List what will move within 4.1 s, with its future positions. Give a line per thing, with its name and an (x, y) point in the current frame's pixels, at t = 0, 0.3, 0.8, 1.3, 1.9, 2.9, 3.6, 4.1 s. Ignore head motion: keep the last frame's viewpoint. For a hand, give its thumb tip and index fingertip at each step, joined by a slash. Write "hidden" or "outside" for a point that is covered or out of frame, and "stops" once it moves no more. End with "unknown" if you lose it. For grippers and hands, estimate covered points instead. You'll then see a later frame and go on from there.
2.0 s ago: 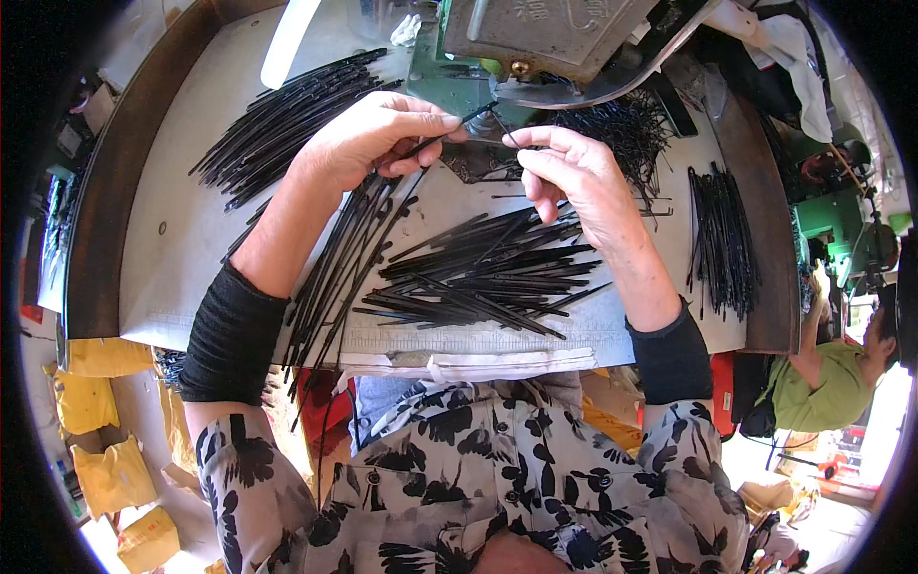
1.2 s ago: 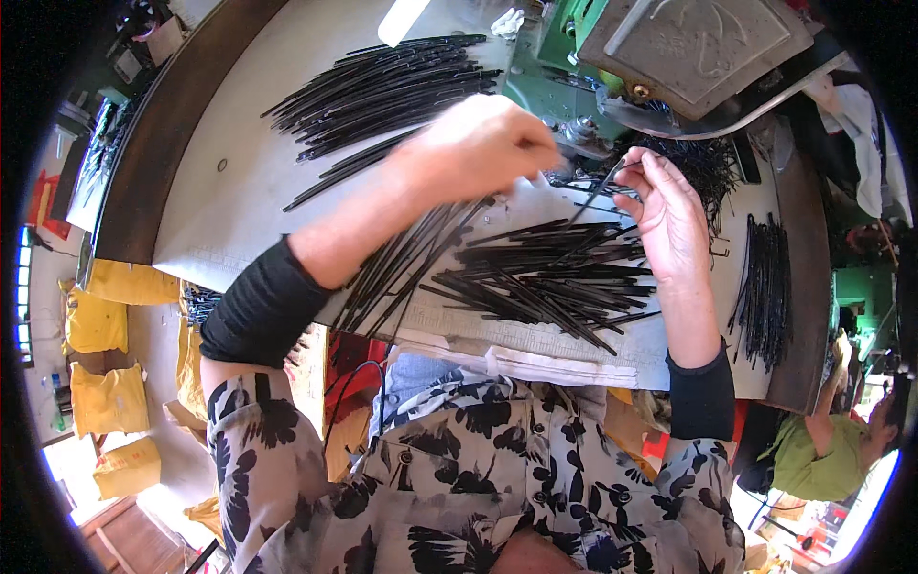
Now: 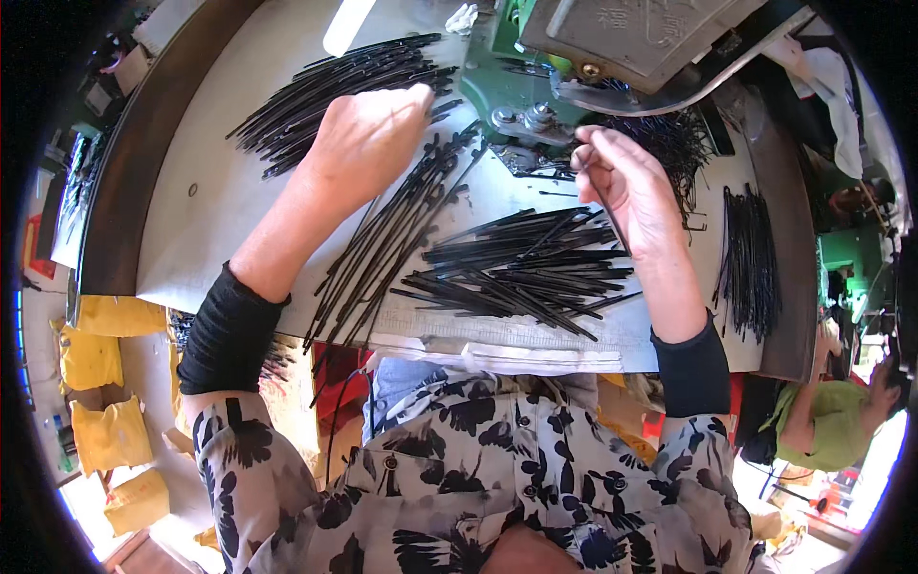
short black umbrella rib: (608, 212) (559, 233) (569, 224) (574, 222) (576, 223) (575, 224) (572, 223) (559, 224)
thin black wire link: hidden (504, 162) (545, 140) (549, 138) (548, 138) (544, 139) (546, 138) hidden
black channel umbrella rib: (409, 123) (444, 178) (462, 178) (463, 176) (463, 174) (459, 173) (458, 165) (455, 163)
left hand: (421, 122)/(414, 113) (507, 130)/(505, 102) (527, 116)/(523, 92) (529, 117)/(524, 96) (529, 116)/(520, 93) (525, 115)/(518, 103) (524, 112)/(510, 120) (529, 118)/(515, 133)
right hand: (602, 137)/(575, 137) (529, 175)/(510, 167) (541, 159)/(522, 152) (548, 155)/(527, 149) (551, 153)/(528, 150) (542, 157)/(521, 152) (548, 150)/(522, 150) (541, 159)/(515, 166)

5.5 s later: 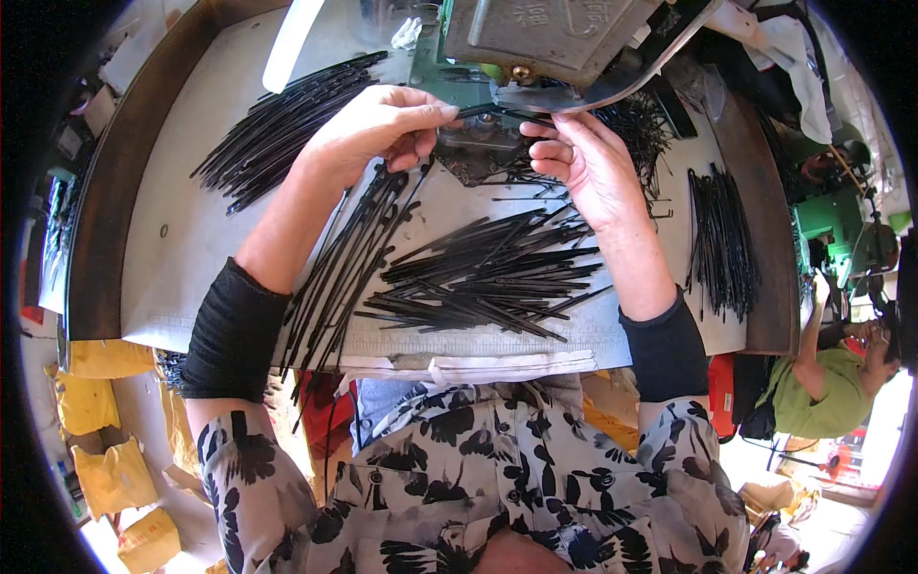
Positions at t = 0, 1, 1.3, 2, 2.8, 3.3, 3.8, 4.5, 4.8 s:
short black umbrella rib: (551, 126) (510, 177) (486, 162) (515, 211) (501, 217) (506, 212) stops
black channel umbrella rib: (409, 132) (462, 163) (471, 155) (520, 218) (505, 231) (508, 227) stops
long thin black umbrella rib: hidden hidden hidden (358, 288) (385, 218) stops
left hand: (458, 110)/(452, 131) (470, 160)/(456, 172) (463, 164)/(440, 166) (390, 234)/(392, 220) (462, 124)/(463, 126) (476, 116)/(474, 115) (472, 109)/(471, 109) (477, 109)/(475, 109) (481, 111)/(478, 108)
right hand: (568, 116)/(548, 115) (498, 184)/(497, 160) (513, 184)/(504, 166) (502, 203)/(483, 194) (496, 218)/(480, 191) (501, 205)/(486, 181) (503, 202)/(489, 181) stops

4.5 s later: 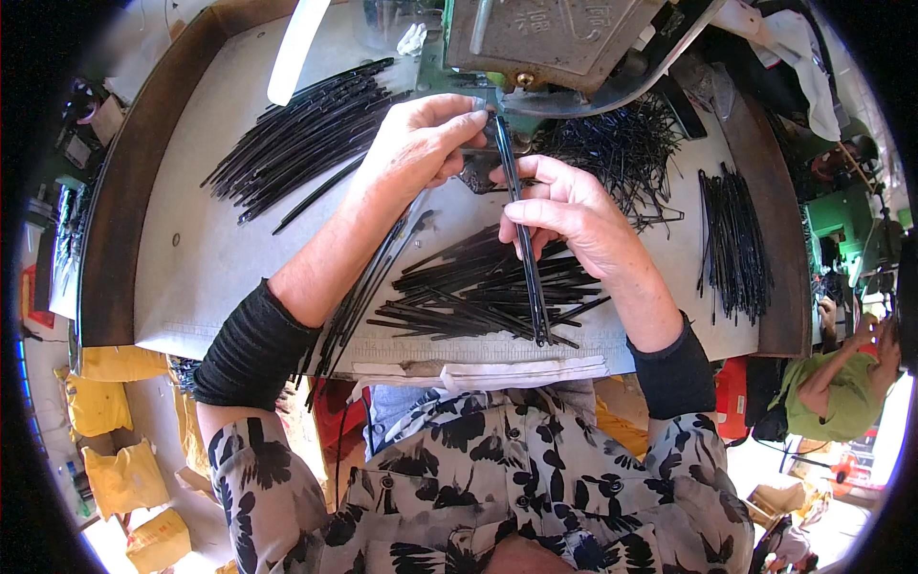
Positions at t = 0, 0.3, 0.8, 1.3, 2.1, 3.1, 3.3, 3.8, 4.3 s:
short black umbrella rib: (518, 215) (519, 216) (513, 216) (516, 222) (539, 236) (524, 232) (525, 233) (527, 237) (564, 252)
black channel umbrella rib: (522, 230) (523, 230) (515, 231) (518, 234) (507, 225) (493, 221) (490, 222) (497, 223) (536, 231)
long thin black umbrella rib: (399, 225) (400, 226) (400, 226) (399, 220) (444, 231) (451, 231) (449, 229) (445, 231) (465, 260)
left hand: (484, 116)/(483, 115) (488, 118)/(486, 114) (489, 117)/(486, 114) (485, 121)/(473, 139) (490, 123)/(487, 139) (493, 121)/(483, 148) (492, 119)/(483, 149) (489, 119)/(477, 149) (483, 132)/(471, 159)
right hand: (515, 206)/(497, 185) (515, 204)/(497, 183) (508, 204)/(492, 186) (511, 191)/(497, 188) (508, 170)/(499, 168) (497, 167)/(490, 165) (499, 166)/(492, 167) (503, 163)/(492, 165) (523, 178)/(492, 178)

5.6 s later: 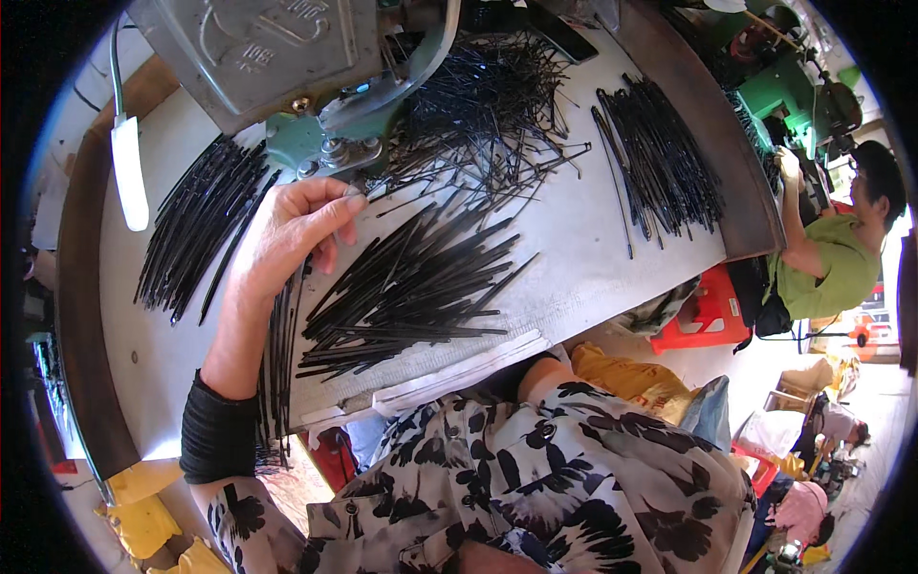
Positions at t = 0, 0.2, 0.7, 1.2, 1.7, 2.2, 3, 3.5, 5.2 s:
left hand: (359, 200)/(359, 213) (362, 209)/(360, 216) (357, 208)/(357, 215) (357, 206)/(357, 214) (356, 208)/(356, 214) (403, 255)/(386, 232) (389, 251)/(378, 234) (362, 235)/(351, 222) (360, 246)/(349, 238)
right hand: (479, 358)/(467, 348) (484, 353)/(473, 343) (499, 350)/(490, 339) (498, 356)/(489, 345) (507, 347)/(499, 334) (509, 343)/(501, 329) (514, 365)/(505, 348) (529, 328)/(517, 317) outside

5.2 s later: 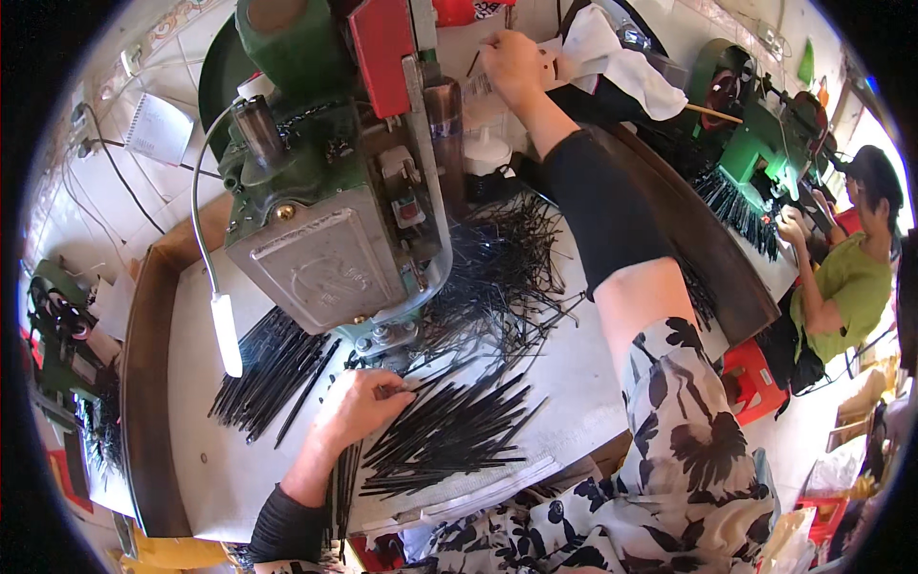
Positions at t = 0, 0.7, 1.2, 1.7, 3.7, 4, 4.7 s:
short black umbrella rib: (427, 380) (430, 388) (414, 372) (404, 375) (362, 364) stops
left hand: (410, 399)/(400, 392) (411, 406)/(401, 396) (404, 387)/(394, 372) (406, 381)/(400, 371) (369, 355)/(369, 365) stops
right hand: (485, 47)/(487, 43) (482, 70)/(483, 59) (517, 279)/(509, 270) (504, 319)/(504, 319) (405, 340)/(401, 336) stops

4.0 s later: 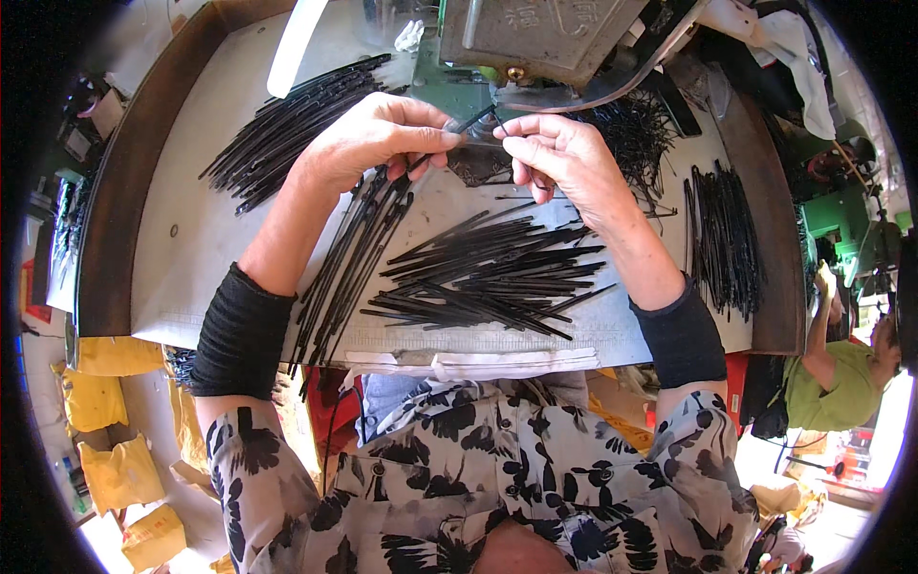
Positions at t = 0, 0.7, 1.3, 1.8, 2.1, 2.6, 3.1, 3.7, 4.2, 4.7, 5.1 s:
short black umbrella rib: (439, 148) (441, 143) (444, 141) (456, 149) (502, 180) (528, 178) (533, 228) (537, 226) (543, 224) (542, 222) (542, 237)
thin black wire link: (502, 128) (502, 131) (515, 129) (525, 127) (520, 131) (510, 139) (499, 148) (503, 146) (500, 148) (499, 151) (479, 177)
black channel umbrella rib: hidden hidden hidden hidden hidden (357, 147) (397, 174) (405, 182) (407, 173) (393, 181) (423, 192)
left hand: (456, 139)/(446, 154) (453, 140)/(440, 159) (454, 139)/(442, 155) (474, 146)/(460, 164) (507, 178)/(503, 190) (388, 133)/(385, 119) (444, 137)/(437, 119) (471, 132)/(457, 113) (468, 137)/(458, 113) (473, 130)/(462, 147) (482, 149)/(472, 147)

